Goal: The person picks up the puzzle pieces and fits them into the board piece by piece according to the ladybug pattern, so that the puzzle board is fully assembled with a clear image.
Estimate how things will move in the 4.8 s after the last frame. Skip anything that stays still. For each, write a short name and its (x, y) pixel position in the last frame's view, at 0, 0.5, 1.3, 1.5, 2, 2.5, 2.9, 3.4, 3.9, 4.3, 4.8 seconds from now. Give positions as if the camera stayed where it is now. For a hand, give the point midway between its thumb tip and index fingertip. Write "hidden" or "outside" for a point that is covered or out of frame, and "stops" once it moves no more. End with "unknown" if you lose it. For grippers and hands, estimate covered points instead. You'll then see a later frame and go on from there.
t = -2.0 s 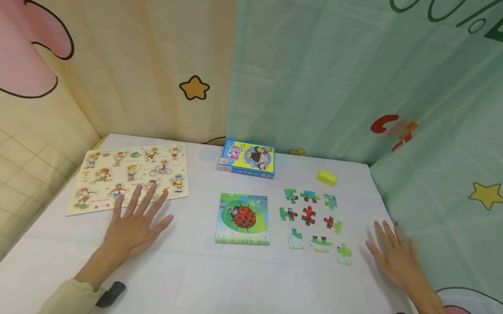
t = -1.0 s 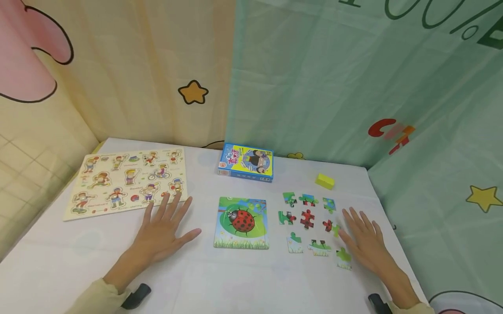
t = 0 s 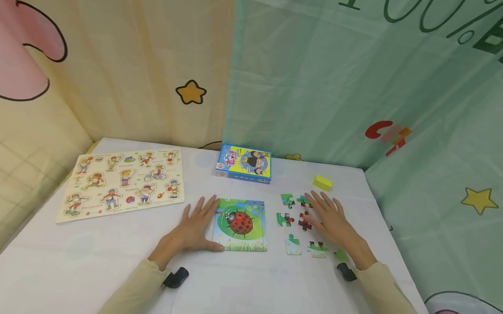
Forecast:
green and blue corner puzzle piece with antenna: (288, 200) (288, 200) (288, 200) (287, 200) (287, 201) (283, 200) (268, 202) (249, 208) (237, 210) (231, 208) (228, 206)
right hand: (304, 208) (289, 201) (284, 203) (284, 203) (282, 204) (279, 203) (262, 206) (243, 212) (228, 215) stops

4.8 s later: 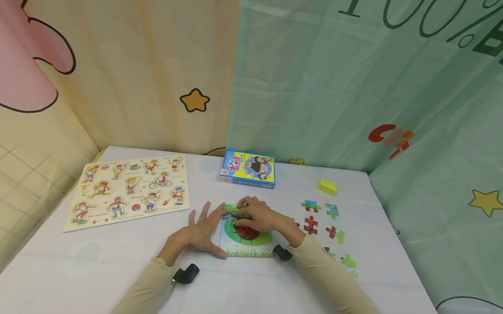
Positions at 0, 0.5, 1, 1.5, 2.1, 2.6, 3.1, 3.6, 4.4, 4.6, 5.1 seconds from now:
blue and green edge puzzle piece: (311, 206) (311, 206) (311, 206) (311, 206) (312, 205) (310, 206) (298, 204) (275, 207) (250, 215) (249, 215) (246, 214)
right hand: (231, 220) (249, 211) (270, 201) (293, 202) (304, 209) (305, 208) (291, 206) (266, 210) (241, 219) stops

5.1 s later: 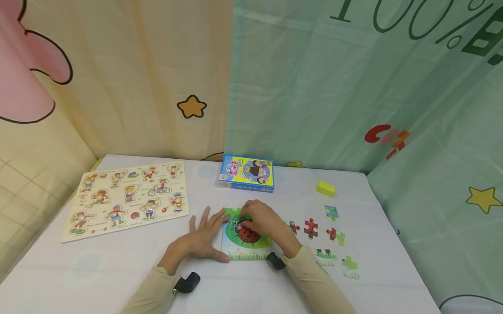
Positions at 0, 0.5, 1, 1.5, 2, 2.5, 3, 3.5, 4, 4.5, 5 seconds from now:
blue and light green corner puzzle piece: (332, 212) (332, 212) (332, 212) (332, 212) (331, 212) (331, 212) (332, 213) (332, 214) (327, 210) (302, 211) (284, 214)
right hand: (238, 224) (238, 224) (243, 219) (264, 212) (297, 206) (326, 214) (330, 218) (331, 217) (325, 214) (299, 214) (281, 218)

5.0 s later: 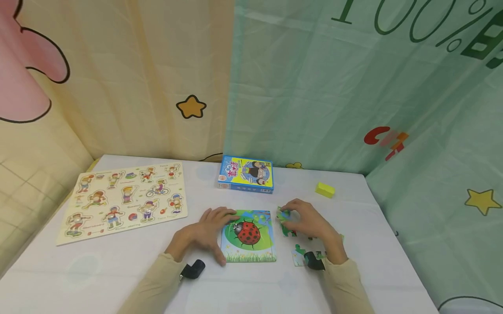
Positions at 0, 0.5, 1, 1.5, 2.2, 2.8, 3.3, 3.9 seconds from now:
blue and light green corner puzzle piece: (284, 215) (268, 217) (264, 212) (264, 211) stops
left hand: (231, 240) (232, 236) (234, 231) (235, 229) (235, 230) (234, 228) (233, 226) (227, 222)
right hand: (281, 219) (266, 222) (263, 218) (260, 216) (260, 218) (267, 213) (285, 223) (291, 231)

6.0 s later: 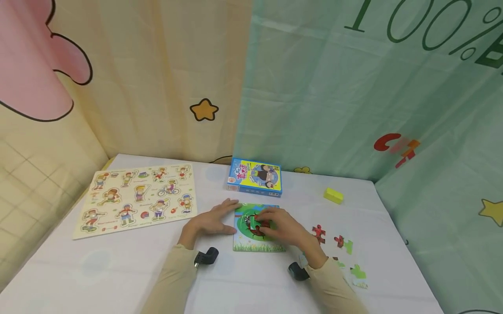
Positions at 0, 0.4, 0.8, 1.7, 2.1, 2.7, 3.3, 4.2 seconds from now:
green puzzle piece with ladybug head: (255, 223) (246, 224) stops
right hand: (255, 227) (245, 227) (244, 228) (243, 231) (243, 232) (263, 233) (305, 239) (315, 240)

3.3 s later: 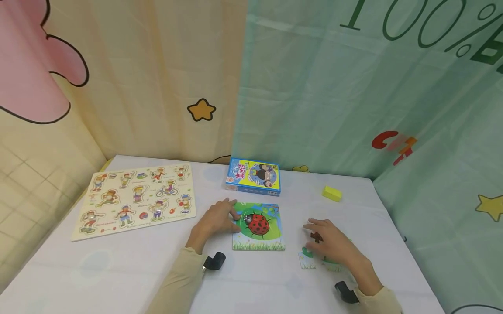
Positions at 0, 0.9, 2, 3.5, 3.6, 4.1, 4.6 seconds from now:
red black-spotted puzzle piece: (316, 235) (318, 234) (294, 227) (259, 224) stops
right hand: (304, 237) (314, 238) (290, 231) (253, 226) stops

